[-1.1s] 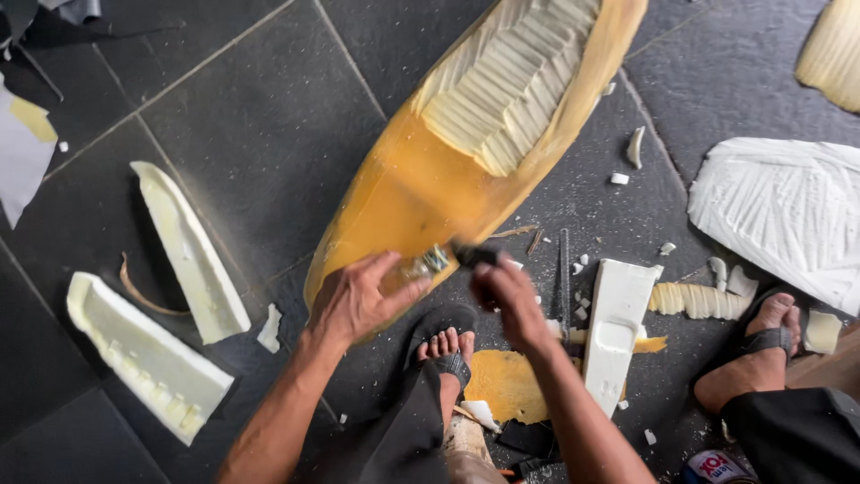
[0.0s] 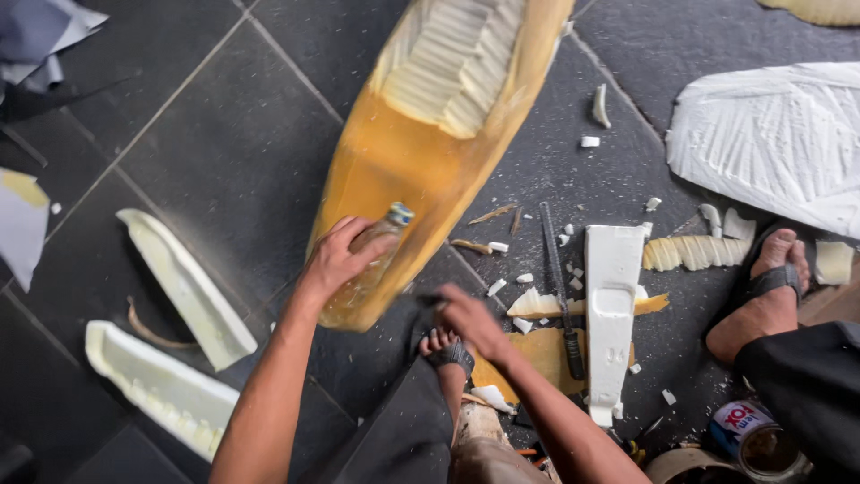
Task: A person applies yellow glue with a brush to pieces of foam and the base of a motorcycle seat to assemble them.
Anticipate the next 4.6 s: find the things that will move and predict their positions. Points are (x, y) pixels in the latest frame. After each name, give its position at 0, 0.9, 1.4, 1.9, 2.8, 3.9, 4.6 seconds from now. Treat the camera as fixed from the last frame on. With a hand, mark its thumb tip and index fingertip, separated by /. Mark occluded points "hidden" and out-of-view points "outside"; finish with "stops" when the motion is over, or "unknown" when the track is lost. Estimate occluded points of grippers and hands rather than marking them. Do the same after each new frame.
clear plastic bottle of yellow glue: (365, 258) (330, 330) (310, 333) (305, 361) (313, 351) (307, 359) (299, 365)
small black glue spreader: (427, 298) (427, 282) (401, 300) (417, 228) (387, 248) (369, 257) (369, 327)
left hand: (396, 252)/(380, 240) (349, 308)/(344, 301) (342, 331)/(325, 317) (326, 335)/(320, 327) (318, 326)/(325, 321) (317, 331)/(315, 348) (325, 361)/(312, 352)
right hand: (443, 312)/(433, 313) (436, 293)/(430, 281) (409, 321)/(405, 318) (424, 256)/(415, 253) (386, 265)/(395, 249) (387, 283)/(384, 279) (384, 343)/(371, 337)

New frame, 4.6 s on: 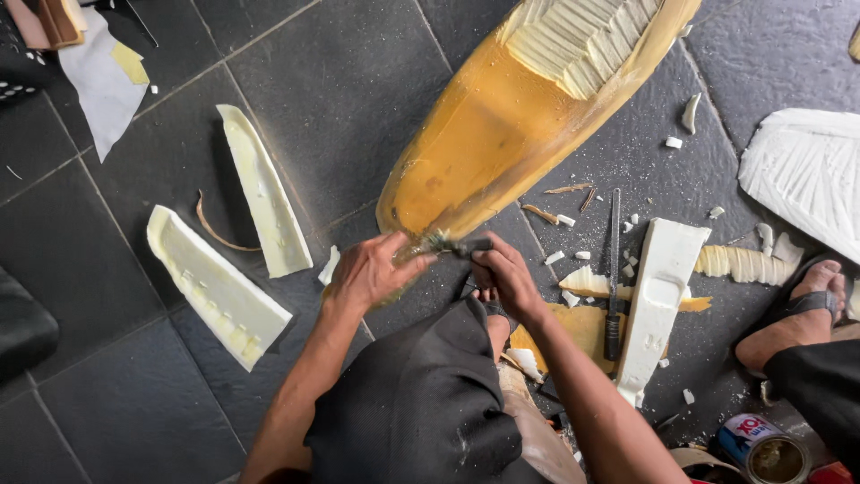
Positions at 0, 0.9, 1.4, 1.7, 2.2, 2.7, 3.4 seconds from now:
small black glue spreader: (469, 246) (441, 233) (518, 121) (474, 212) (468, 262) (541, 205) (476, 218)
left hand: (430, 263)/(408, 260) (411, 242)/(398, 258) (411, 237)/(402, 238) (418, 253)/(402, 247) (415, 254)/(406, 248) (419, 257)/(405, 250) (417, 256)/(397, 251)
right hand: (481, 263)/(467, 257) (460, 245)/(464, 241) (512, 162)/(510, 164) (475, 235)/(468, 237) (488, 267)/(483, 259) (538, 219)/(531, 218) (501, 230)/(500, 222)

